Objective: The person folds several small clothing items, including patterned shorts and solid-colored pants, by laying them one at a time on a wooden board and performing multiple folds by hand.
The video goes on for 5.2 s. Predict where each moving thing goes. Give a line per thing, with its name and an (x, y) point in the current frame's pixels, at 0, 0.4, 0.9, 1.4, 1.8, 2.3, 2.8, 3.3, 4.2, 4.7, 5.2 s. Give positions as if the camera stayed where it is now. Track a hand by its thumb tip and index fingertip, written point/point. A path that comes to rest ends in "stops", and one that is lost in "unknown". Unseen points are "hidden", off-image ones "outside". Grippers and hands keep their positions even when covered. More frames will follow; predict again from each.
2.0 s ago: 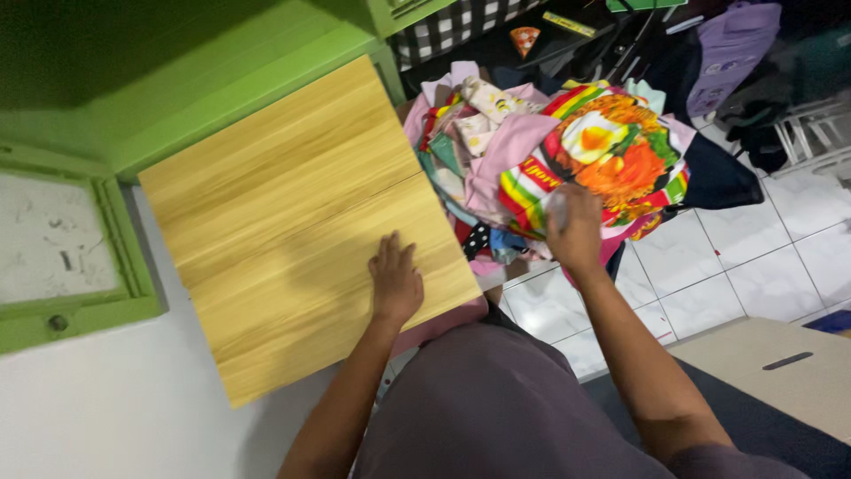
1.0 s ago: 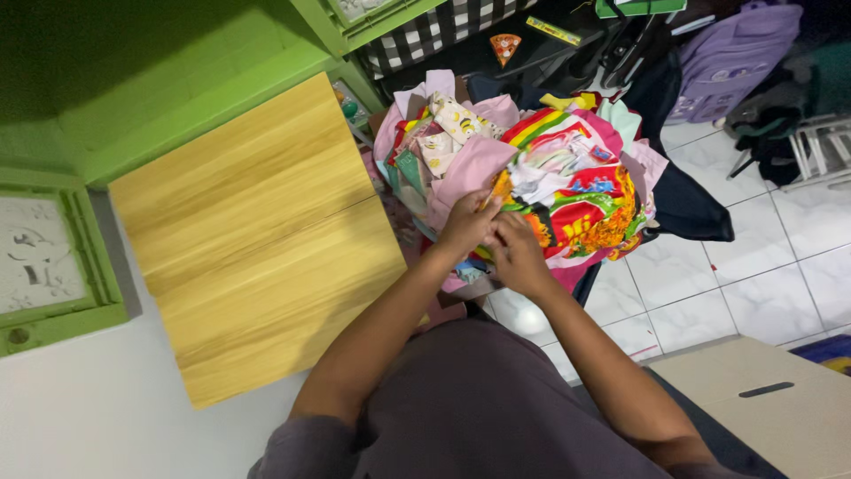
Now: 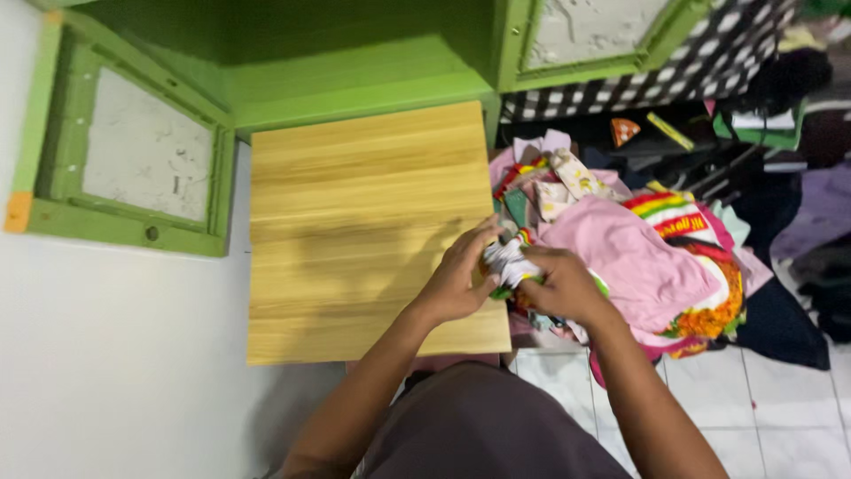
noodle-print shorts with red and white waistband: (511, 266) (422, 285) (330, 285) (310, 308) (354, 307) (327, 285) (332, 331) (319, 293) (313, 268) (352, 228) (359, 208)
left hand: (494, 278)/(497, 233) (406, 290)/(408, 279) (276, 269)/(273, 272) (302, 302)/(301, 240) (279, 270)/(287, 236) (234, 237)/(260, 242) (335, 303)/(338, 272) (242, 265)/(245, 244) (235, 229)/(243, 222) (290, 183)/(305, 161) (302, 147)/(303, 136)
right hand: (525, 281)/(513, 268) (439, 289)/(431, 273) (385, 250)/(399, 262) (325, 266)/(328, 259) (359, 242)/(364, 237) (391, 246)/(399, 235) (341, 274)/(335, 264) (395, 253)/(403, 232) (398, 243)/(403, 229) (402, 172)/(406, 145) (394, 130)/(400, 124)

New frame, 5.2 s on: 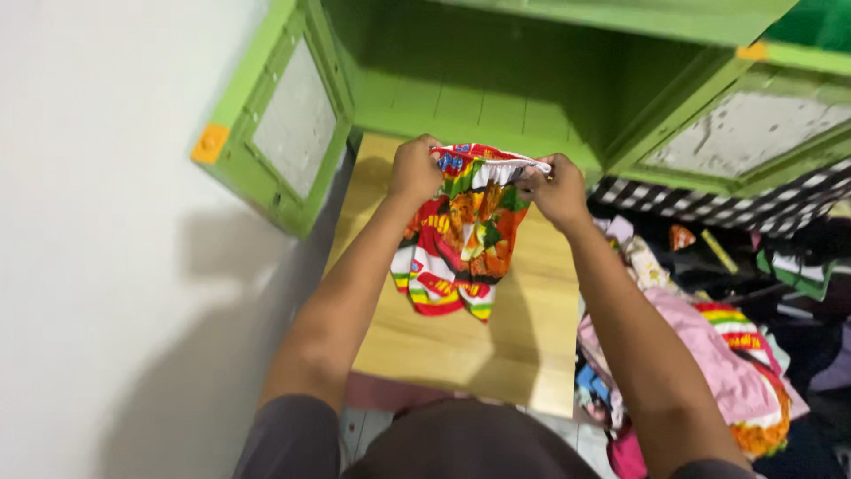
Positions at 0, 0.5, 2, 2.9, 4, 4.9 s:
noodle-print shorts with red and white waistband: (465, 226) (475, 205) (457, 246) (406, 182) (417, 180) (417, 180)
plain pink shorts: (705, 357) (705, 357) (705, 357) (705, 357) (705, 357) (673, 344)
left hand: (436, 156)/(441, 146) (407, 239)/(422, 226) (447, 262)/(437, 229) (392, 221)/(390, 192) (503, 295)/(491, 259) (682, 371)/(715, 339)
right hand: (526, 168)/(532, 165) (514, 263)/(520, 253) (490, 259)/(500, 233) (426, 258)/(430, 228) (554, 312)/(569, 290) (686, 367)/(691, 355)

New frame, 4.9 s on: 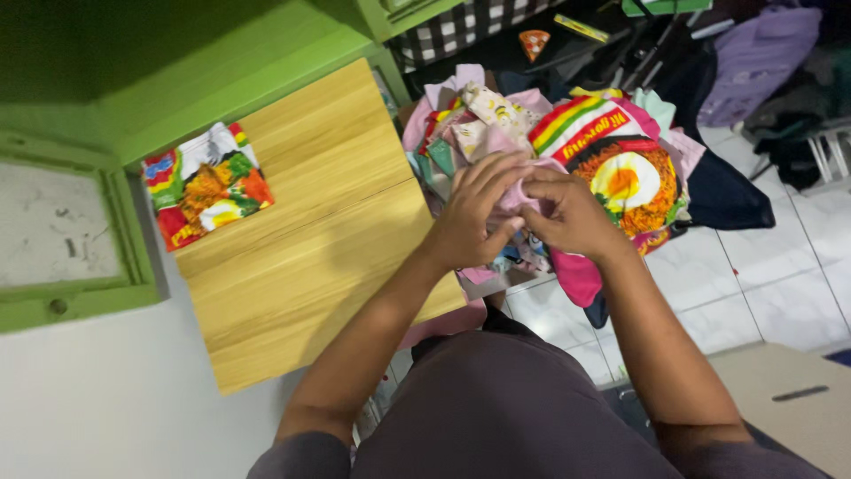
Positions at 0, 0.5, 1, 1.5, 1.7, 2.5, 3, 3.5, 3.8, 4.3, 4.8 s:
plain pink shorts: (521, 189) (454, 231) (389, 249) (331, 236) (319, 231) (325, 238) (280, 163) (366, 236) (367, 261) (369, 228) (366, 229)
left hand: (514, 225)/(524, 176) (397, 205)/(390, 203) (357, 237)/(368, 207) (205, 246)/(213, 246) (218, 249)/(210, 251) (242, 226)/(231, 216) (224, 191)/(222, 180) (377, 319)/(377, 313) (361, 308)/(364, 300) (326, 208)/(321, 205) (366, 247)/(352, 257)
right hand: (527, 212)/(525, 199) (480, 200)/(479, 192) (371, 237)/(365, 225) (394, 194)/(402, 173) (383, 200)/(394, 177) (388, 195)/(379, 176) (359, 141)/(331, 110) (453, 288)/(450, 282) (445, 278)/(440, 266) (395, 177)/(395, 164) (400, 221)/(413, 218)

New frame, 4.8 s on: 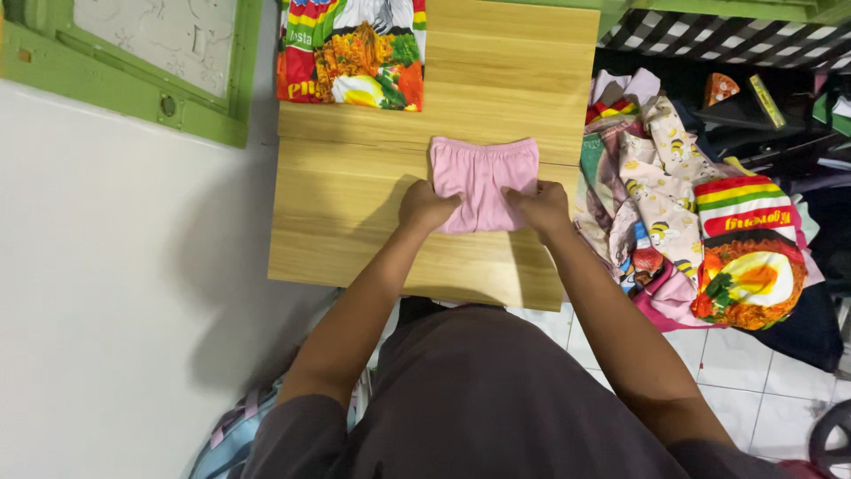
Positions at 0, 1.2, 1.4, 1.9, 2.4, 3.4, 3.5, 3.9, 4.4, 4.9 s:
plain pink shorts: (484, 184) (306, 7) outside (295, 20) outside (376, 32) stops
noodle-print shorts with green and orange waistband: (749, 253) (749, 253) (749, 253) (749, 253) (749, 253) (749, 253) (749, 253) (712, 220) (684, 193) (572, 176)
left hand: (463, 198)/(438, 200) (317, 64)/(313, 82) (309, 44)/(309, 45) (305, 77)/(303, 73) (321, 74)/(303, 35) (534, 222)/(534, 179) (550, 237)/(562, 195) (587, 274)/(600, 259) (668, 252)/(678, 225) (619, 154)/(627, 143)
right hand: (507, 190)/(516, 192) (373, 61)/(385, 64) (354, 46)/(358, 38) (371, 73)/(372, 61) (366, 81)/(358, 33) (581, 231)/(607, 206) (619, 243)/(639, 224) (710, 274)/(717, 274) (713, 217)/(711, 204) (627, 224)/(704, 169)

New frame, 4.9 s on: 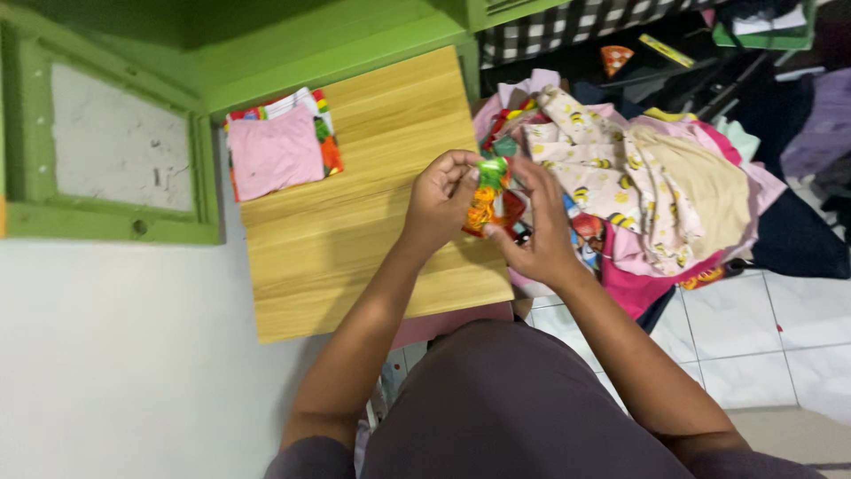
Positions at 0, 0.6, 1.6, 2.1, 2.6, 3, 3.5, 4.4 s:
noodle-print shorts with green and orange waistband: (492, 197) (437, 214) (414, 234) (379, 198) (384, 191) (388, 183) (402, 172) (428, 231)
left hand: (477, 172)/(482, 161) (409, 214)/(402, 197) (383, 227)/(382, 215) (278, 194)/(276, 189) (313, 202)/(287, 191) (319, 182)/(303, 160) (353, 145)/(335, 123) (420, 304)/(417, 292)
right hand: (489, 225)/(514, 164) (457, 195)/(460, 173) (396, 220)/(392, 211) (425, 175)/(431, 152) (444, 159)/(445, 143) (438, 145)/(449, 135) (441, 110)/(437, 93) (486, 292)/(480, 284)

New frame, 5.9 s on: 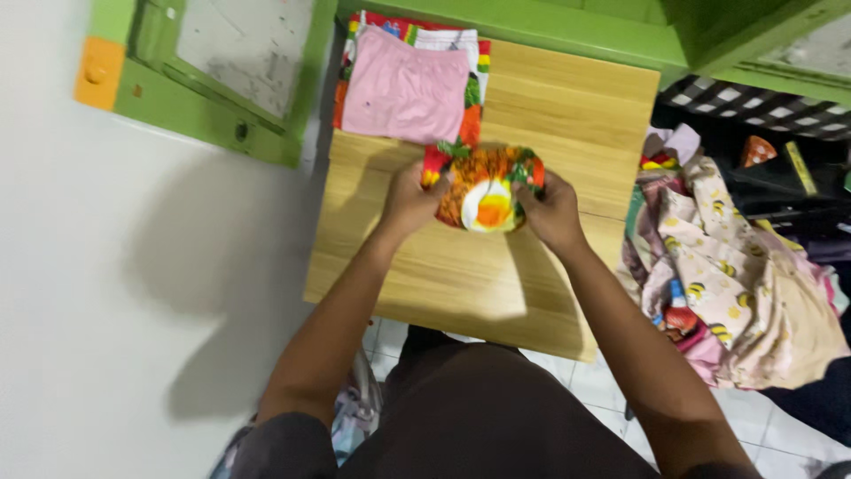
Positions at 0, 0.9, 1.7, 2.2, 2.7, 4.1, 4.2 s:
noodle-print shorts with green and orange waistband: (484, 188) (378, 75) (472, 122) stops
pale pink bee-print pants: (707, 246) (707, 246) (707, 246) (694, 254) (740, 275) (688, 96) (703, 95)
left hand: (451, 175)/(445, 171) (366, 126)/(340, 102) (561, 289)/(568, 264) (674, 353)/(692, 335) outside unknown
right hand: (516, 184)/(514, 181) (457, 143)/(464, 134) (674, 312)/(692, 307) (770, 356)/(771, 375) outside outside outside

